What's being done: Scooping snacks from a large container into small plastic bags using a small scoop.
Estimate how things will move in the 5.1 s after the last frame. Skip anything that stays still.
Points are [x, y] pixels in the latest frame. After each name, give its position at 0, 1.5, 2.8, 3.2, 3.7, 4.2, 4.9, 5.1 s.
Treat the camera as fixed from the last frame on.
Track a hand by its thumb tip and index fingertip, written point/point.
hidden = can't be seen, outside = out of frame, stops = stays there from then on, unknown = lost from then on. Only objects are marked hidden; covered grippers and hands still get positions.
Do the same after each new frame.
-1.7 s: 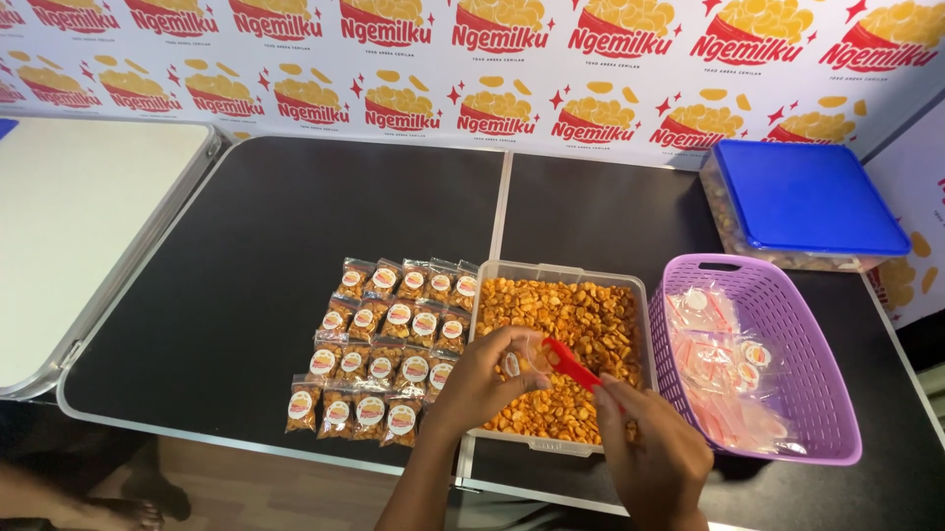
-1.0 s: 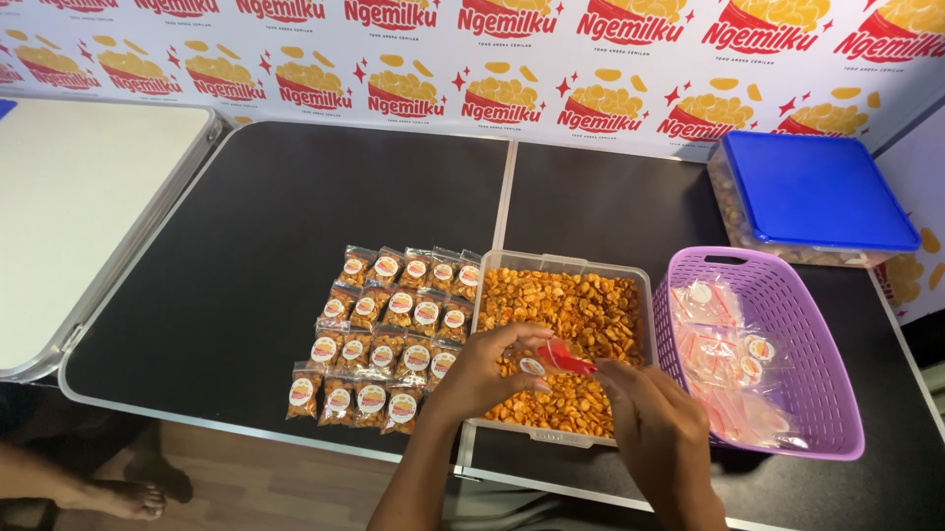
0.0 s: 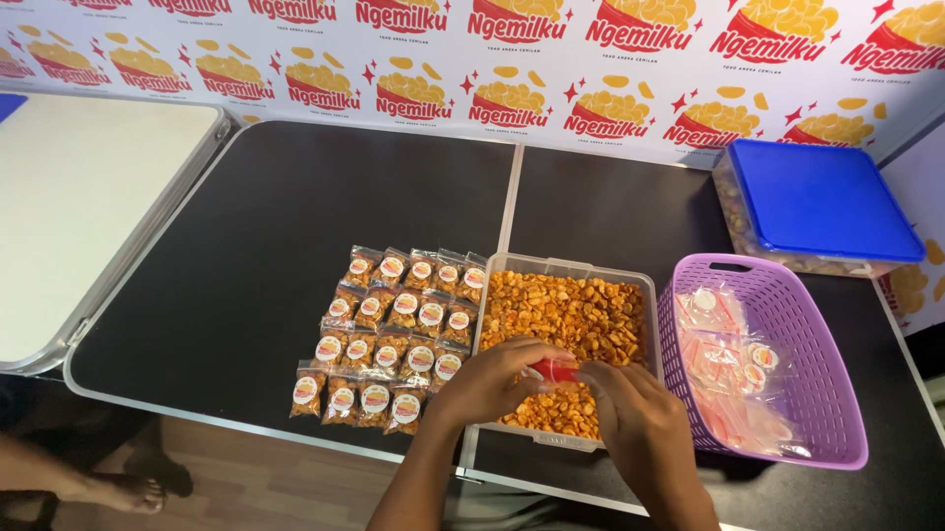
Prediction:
small red plastic scoop: [564, 372] [556, 379] [580, 376] [688, 366] [683, 367] [590, 371] [580, 373] [574, 375]
small clear plastic bag with round label: [534, 373] [531, 377] [531, 374] [525, 362] [523, 353] stops
left hand: [555, 377]/[572, 361] [563, 396]/[557, 375] [562, 396]/[557, 371] [554, 369]/[550, 353] [555, 366]/[531, 334] [557, 368]/[536, 331] [558, 371]/[555, 348] [553, 364]/[556, 334]
right hand: [596, 383]/[584, 373] [578, 389]/[577, 374] [605, 391]/[608, 372] [750, 385]/[752, 379] [726, 411]/[743, 389] [607, 376]/[607, 367] [594, 371]/[591, 370] [594, 371]/[590, 372]

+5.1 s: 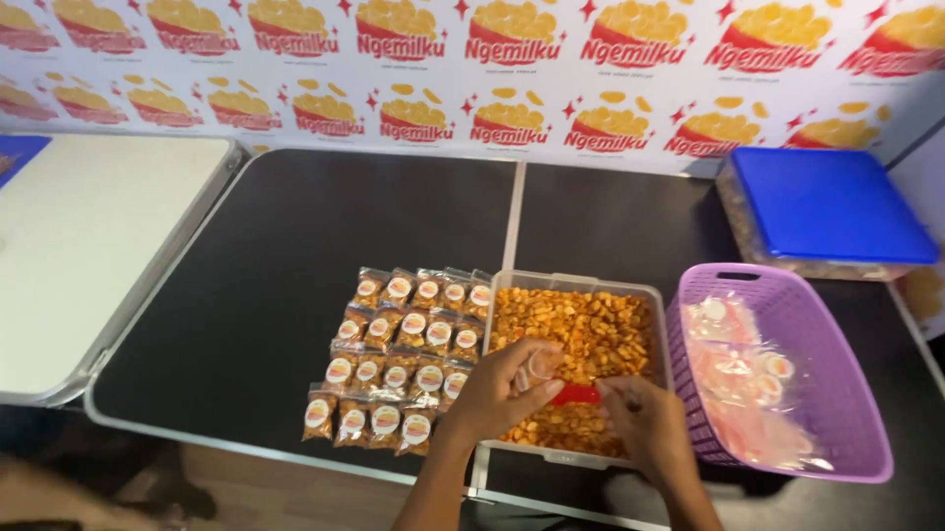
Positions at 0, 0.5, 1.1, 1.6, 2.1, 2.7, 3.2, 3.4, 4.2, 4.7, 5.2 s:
small red plastic scoop: [582, 394] [593, 368] [571, 364] [570, 369] [572, 368] [578, 368] [581, 367] [580, 368] [579, 376] [573, 379] [588, 374]
left hand: [557, 385]/[561, 354] [549, 375]/[546, 355] [553, 377]/[544, 342] [551, 376]/[541, 341] [552, 375]/[543, 339] [554, 376]/[548, 341] [554, 375]/[546, 343] stops
right hand: [601, 389]/[598, 390] [615, 369]/[608, 369] [590, 356]/[588, 357] [585, 358]/[586, 361] [590, 361]/[587, 359] [598, 365]/[591, 360] [596, 364]/[594, 358] [595, 364]/[594, 359] [593, 371]/[590, 363] [582, 371]/[579, 371] [615, 368]/[606, 369]

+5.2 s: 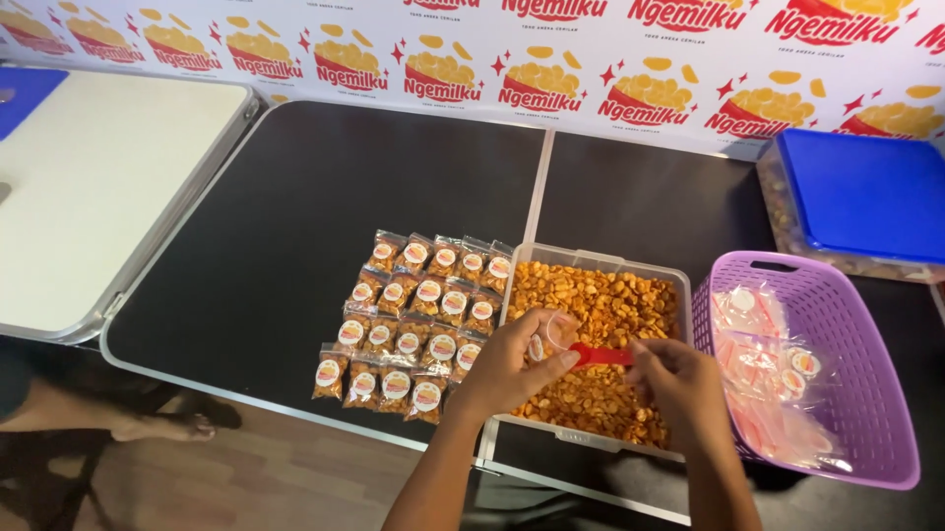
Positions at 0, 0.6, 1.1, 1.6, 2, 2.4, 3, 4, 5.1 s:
small red plastic scoop: [607, 355] [644, 333] [612, 342] [580, 349] [637, 338] [614, 367] [599, 369] [589, 373] [570, 377]
left hand: [574, 357]/[570, 329] [584, 367]/[570, 322] [578, 363]/[554, 355] [582, 369]/[575, 331] [572, 354]/[559, 349] [575, 353]/[560, 315] [569, 349]/[555, 313] [573, 351]/[568, 313] [571, 351]/[569, 319]
right hand: [636, 352]/[626, 352] [687, 339]/[684, 337] [643, 359]/[647, 350] [612, 381]/[598, 363] [671, 362]/[678, 352] [636, 370]/[632, 357] [622, 366]/[616, 359] [609, 368]/[602, 367] [588, 369]/[582, 377]

